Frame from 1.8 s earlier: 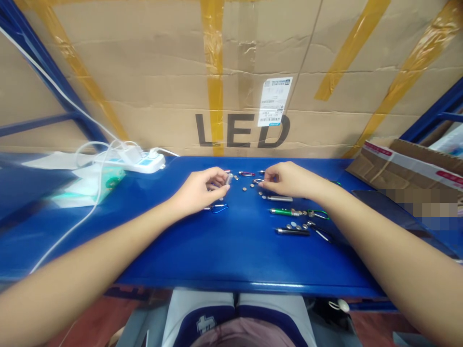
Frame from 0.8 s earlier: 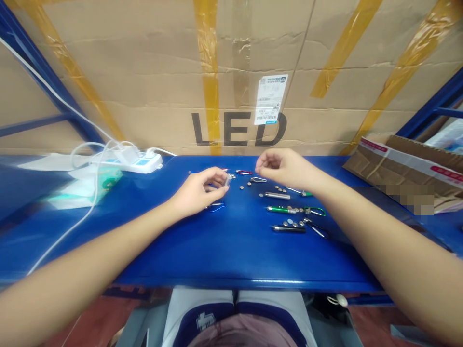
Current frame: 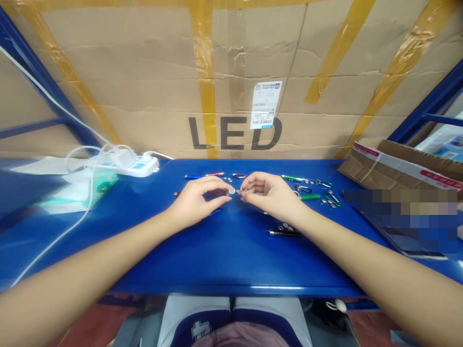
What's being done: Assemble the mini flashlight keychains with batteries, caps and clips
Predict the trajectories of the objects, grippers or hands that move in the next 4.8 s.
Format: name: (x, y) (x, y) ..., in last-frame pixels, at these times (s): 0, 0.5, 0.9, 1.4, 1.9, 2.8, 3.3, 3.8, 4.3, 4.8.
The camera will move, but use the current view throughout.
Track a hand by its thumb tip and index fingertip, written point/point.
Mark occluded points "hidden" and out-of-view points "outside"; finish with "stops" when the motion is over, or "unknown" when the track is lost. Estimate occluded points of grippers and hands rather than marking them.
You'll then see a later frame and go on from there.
silver flashlight body: (230, 192) (232, 194) (232, 194) (231, 192) (233, 199) stops
button cell battery: (245, 187) (245, 187) (245, 187) (245, 187) (245, 187) (245, 187) (245, 187) (245, 187) (245, 187) (245, 199)
left hand: (231, 198)/(233, 192) (232, 200)/(235, 195) (233, 201)/(234, 196) (235, 200)/(233, 193) (234, 202)/(239, 197) (236, 206)/(238, 197) stops
right hand: (241, 198)/(243, 189) (244, 188)/(247, 184) (241, 185)/(243, 182) (242, 183)/(243, 180) (238, 188)/(239, 186) (235, 199)/(230, 192) (235, 204)/(230, 196) (250, 186)/(244, 183) (250, 193)/(244, 190) (246, 200)/(248, 201)

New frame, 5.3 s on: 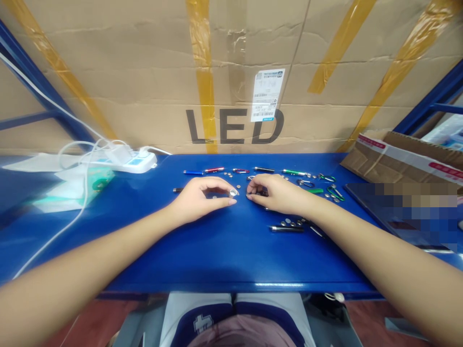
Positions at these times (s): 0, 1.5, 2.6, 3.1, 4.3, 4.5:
button cell battery: (248, 195) (237, 195) (237, 196) hidden hidden hidden
right hand: (250, 196)/(249, 196) (242, 198)/(235, 198) (244, 199)/(240, 199) (247, 198)/(235, 186) (246, 189)/(244, 189) (245, 190)/(242, 189)

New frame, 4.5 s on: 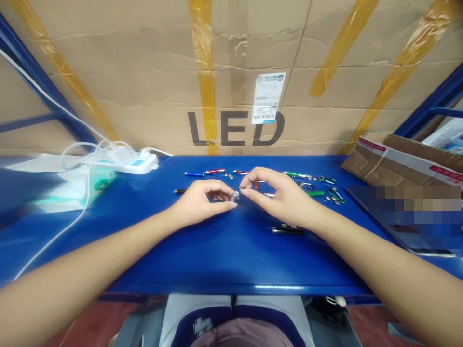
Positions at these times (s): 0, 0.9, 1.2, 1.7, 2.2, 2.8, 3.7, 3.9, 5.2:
silver flashlight body: (234, 197) (222, 178) (211, 170) (210, 171) (218, 179) (233, 200) (234, 201) (227, 184) (212, 168)
button cell battery: (215, 199) (215, 199) (215, 199) (213, 200) (240, 169) (236, 194) (237, 197) hidden hidden
left hand: (238, 206)/(236, 198) (228, 187)/(225, 179) (217, 177)/(215, 170) (215, 178)/(213, 171) (223, 187)/(221, 180) (236, 207)/(237, 201) (238, 209)/(241, 202) (231, 194)/(230, 185) (219, 174)/(218, 167)
right hand: (245, 192)/(243, 191) (240, 195)/(233, 190) (223, 199)/(214, 198) (219, 198)/(214, 200) (237, 169)/(241, 170) (234, 194)/(239, 194) (236, 196)/(241, 196) (254, 164)/(259, 178) (254, 177)/(259, 176)

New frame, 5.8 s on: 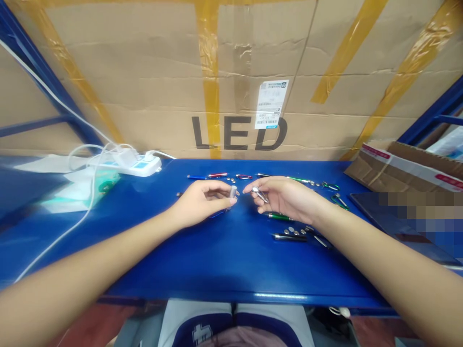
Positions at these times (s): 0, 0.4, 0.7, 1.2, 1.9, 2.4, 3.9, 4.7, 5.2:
silver flashlight body: (233, 193) (222, 181) (229, 188) (238, 200) (238, 212) (238, 216) (237, 218) (240, 195) (236, 197)
silver cap with carabiner clip: (260, 195) (256, 190) (256, 178) (248, 189) (254, 196) (255, 199) (253, 199) (247, 188) (249, 193)
left hand: (239, 202)/(237, 195) (229, 185)/(228, 178) (236, 195)/(234, 189) (243, 209)/(242, 202) (246, 212)/(251, 216) (246, 215)/(251, 223) (242, 213)/(247, 226) (247, 200)/(248, 199) (241, 195)/(243, 206)
right hand: (253, 190)/(246, 190) (250, 187)/(249, 186) (254, 180)/(253, 179) (244, 193)/(243, 190) (249, 201)/(248, 203) (246, 203)/(248, 207) (244, 208)/(247, 205) (245, 186)/(243, 189) (248, 191)/(247, 201)

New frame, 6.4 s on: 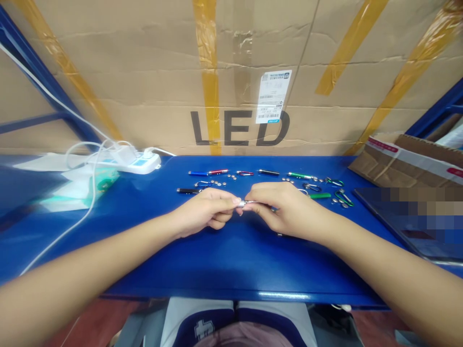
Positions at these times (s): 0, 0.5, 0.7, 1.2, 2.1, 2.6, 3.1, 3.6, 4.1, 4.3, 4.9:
silver flashlight body: (235, 204) (227, 210) (225, 209) (227, 215) (236, 210) (238, 207) (243, 203) (227, 190) (218, 192) (218, 193) (218, 196)
silver cap with carabiner clip: (250, 203) (242, 209) (241, 208) (241, 213) (244, 208) (248, 208) (257, 206) (244, 188) (231, 192) stops
silver flashlight body: hidden hidden hidden hidden hidden hidden hidden hidden (282, 199) (277, 198) (274, 189)
left hand: (244, 199)/(240, 214) (237, 207)/(231, 213) (238, 205)/(223, 212) (239, 209)/(231, 219) (247, 199)/(234, 220) (242, 205)/(239, 219) (244, 202)/(242, 213) (235, 189)/(236, 191) (232, 192)/(231, 193) (230, 196)/(227, 196) (229, 197)/(227, 194)
right hand: (247, 205)/(247, 213) (249, 210)/(257, 217) (248, 209)/(256, 215) (247, 215)/(252, 221) (246, 210)/(248, 222) (242, 206)/(251, 219) (240, 193)/(252, 213) (248, 187)/(247, 187) (271, 189)/(269, 191) (284, 201)/(279, 194) (279, 194)/(279, 193)

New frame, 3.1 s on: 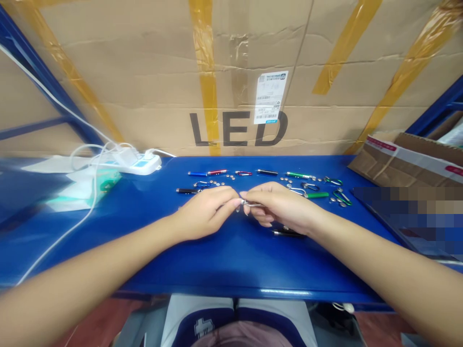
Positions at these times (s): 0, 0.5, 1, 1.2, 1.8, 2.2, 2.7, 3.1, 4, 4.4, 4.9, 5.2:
silver flashlight body: (238, 201) (223, 189) (215, 191) (215, 193) (215, 195) (213, 195) (210, 194) stops
silver cap with carabiner clip: (252, 204) (240, 187) (228, 192) (229, 193) (230, 192) (233, 192) hidden hidden hidden hidden hidden hidden
silver flashlight body: hidden hidden (279, 198) (274, 197) (271, 189) (255, 187) (256, 184) (256, 194) stops
left hand: (239, 201)/(239, 212) (231, 188)/(233, 191) (229, 192)/(229, 192) (227, 195)/(225, 195) (226, 197)/(224, 193) (255, 200)/(257, 185) (260, 189)/(261, 188) (261, 199)/(262, 197) stops
right hand: (235, 192)/(247, 212) (243, 186)/(243, 186) (267, 188)/(265, 190) (280, 200)/(276, 194) (276, 193)/(276, 193) (258, 191)/(251, 189) (282, 179)/(291, 181) (284, 192)/(278, 185) (281, 190)/(276, 190) (273, 183)/(272, 180) (271, 171)/(273, 170) (265, 178)/(265, 174)

